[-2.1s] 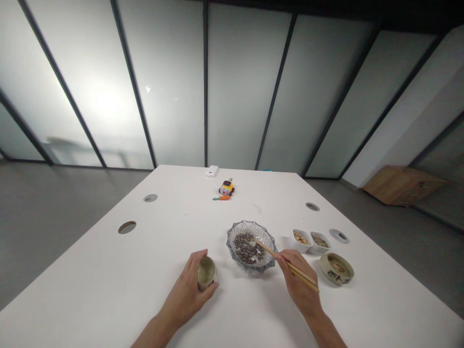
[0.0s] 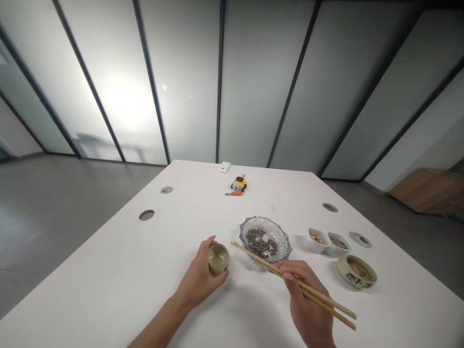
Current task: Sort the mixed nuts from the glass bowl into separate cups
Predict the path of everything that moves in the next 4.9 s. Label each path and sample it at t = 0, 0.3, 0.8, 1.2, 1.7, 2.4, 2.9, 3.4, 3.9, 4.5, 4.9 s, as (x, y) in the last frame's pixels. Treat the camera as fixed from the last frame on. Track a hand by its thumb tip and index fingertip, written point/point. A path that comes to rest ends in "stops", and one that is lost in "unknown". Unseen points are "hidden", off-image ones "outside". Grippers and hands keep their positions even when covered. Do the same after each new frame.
small green ceramic cup: (218, 259) (195, 243) (198, 244) (199, 245) (202, 248) (222, 264) stops
pair of wooden chopsticks: (294, 282) (254, 294) (244, 299) (243, 296) (247, 298) (291, 259) (288, 261) (289, 263) stops
dark sunflower seed: (233, 244) (221, 250) (219, 248) (221, 247) (222, 242) (219, 268) stops
left hand: (220, 270)/(214, 239) (202, 246)/(189, 227) (204, 249)/(193, 228) (205, 249)/(195, 228) (207, 256)/(200, 230) (224, 278)/(222, 244) stops
right hand: (284, 272)/(279, 276) (244, 288)/(240, 284) (233, 294)/(231, 293) (231, 292)/(231, 294) (236, 293)/(231, 296) (282, 253)/(280, 252) (280, 257)/(278, 256) (281, 257)/(277, 255) (279, 259)/(275, 257) (281, 257)/(279, 258) (282, 257)/(279, 256)

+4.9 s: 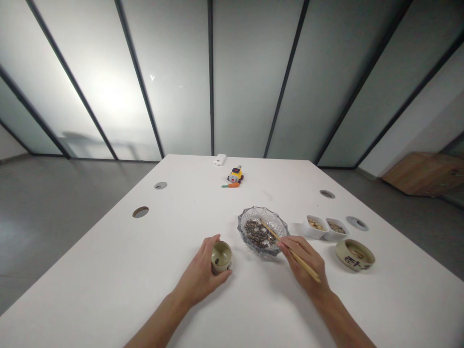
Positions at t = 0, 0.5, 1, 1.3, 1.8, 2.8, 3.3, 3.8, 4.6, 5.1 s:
small green ceramic cup: (221, 256) (221, 256) (220, 257) (221, 256) (221, 257) (221, 257) (226, 255) (235, 256) stops
pair of wooden chopsticks: (290, 251) (285, 291) (301, 253) (297, 247) (302, 249) (303, 249) (302, 259) (296, 250) (303, 253) (285, 245)
left hand: (223, 270)/(221, 237) (223, 272)/(220, 237) (223, 270)/(220, 238) (224, 270)/(220, 238) (223, 270)/(221, 238) (223, 270)/(221, 238) (229, 269)/(225, 237) (237, 270)/(233, 236) stops
right hand: (281, 245)/(278, 245) (274, 280)/(269, 284) (290, 244)/(289, 245) (288, 242)/(287, 243) (293, 242)/(292, 244) (292, 241)/(291, 245) (294, 248)/(287, 252) (285, 242)/(281, 242) (295, 242)/(288, 248) (277, 241)/(275, 241)

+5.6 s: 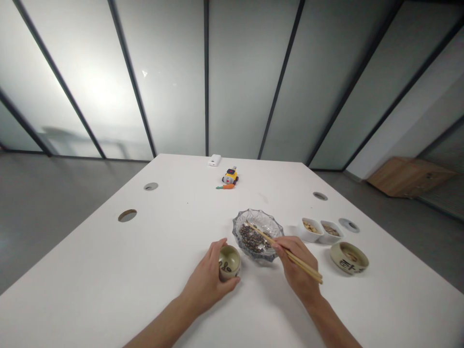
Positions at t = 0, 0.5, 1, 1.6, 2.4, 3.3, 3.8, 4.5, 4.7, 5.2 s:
pair of wooden chopsticks: (285, 252) (296, 256) (281, 252) (289, 254) (286, 254) (277, 257) (275, 255) (281, 258) stops
right hand: (277, 245)/(274, 246) (286, 246)/(282, 248) (274, 246)/(270, 248) (279, 246)/(275, 247) (276, 250)/(275, 251) (267, 255)/(263, 253) (265, 253)/(262, 251) (271, 253)/(268, 252) stops

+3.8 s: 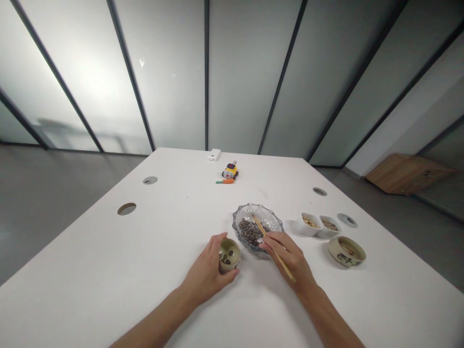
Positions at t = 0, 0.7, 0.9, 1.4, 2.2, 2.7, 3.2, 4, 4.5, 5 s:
pair of wooden chopsticks: (275, 248) (280, 251) (278, 252) (281, 254) (280, 249) (277, 252) (308, 266) (277, 248) (307, 253) (284, 252)
right hand: (264, 246)/(261, 244) (270, 247)/(268, 246) (269, 248)/(265, 246) (269, 248)/(266, 246) (271, 245)/(266, 244) (268, 248)/(264, 247) (289, 252)/(283, 254) (268, 243)/(265, 243) (293, 243)/(289, 246) (273, 247)/(272, 247)

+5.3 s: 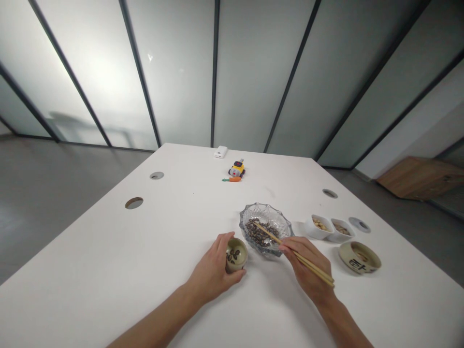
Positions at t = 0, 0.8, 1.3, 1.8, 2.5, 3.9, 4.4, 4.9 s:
pair of wooden chopsticks: (294, 253) (293, 253) (305, 253) (321, 256) (297, 249) (292, 247) (290, 249) (293, 254)
right hand: (283, 247)/(280, 248) (283, 245)/(279, 246) (295, 244)/(289, 244) (304, 245)/(301, 244) (287, 242)/(284, 244) (283, 240)/(279, 240) (281, 244)/(279, 244) (281, 248)/(279, 248)

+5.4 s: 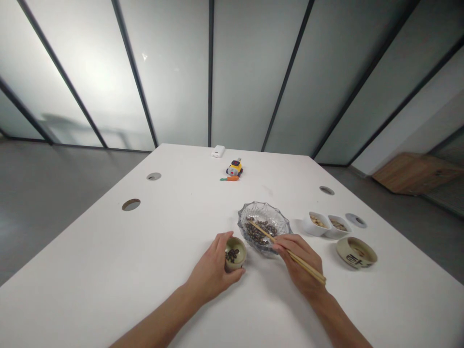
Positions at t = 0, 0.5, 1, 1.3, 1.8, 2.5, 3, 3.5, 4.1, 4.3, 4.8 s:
pair of wooden chopsticks: (288, 251) (322, 262) (286, 254) (282, 256) (282, 256) (316, 259) (285, 249) (281, 251) (304, 254) (324, 266) (294, 251)
right hand: (276, 246)/(273, 246) (308, 248)/(301, 252) (274, 249)/(274, 248) (272, 251)/(270, 250) (271, 250)/(269, 249) (304, 247)/(300, 253) (275, 245)/(273, 244) (272, 247)/(269, 244) (290, 243)/(286, 244) (303, 252)/(299, 256) (282, 245)/(280, 245)

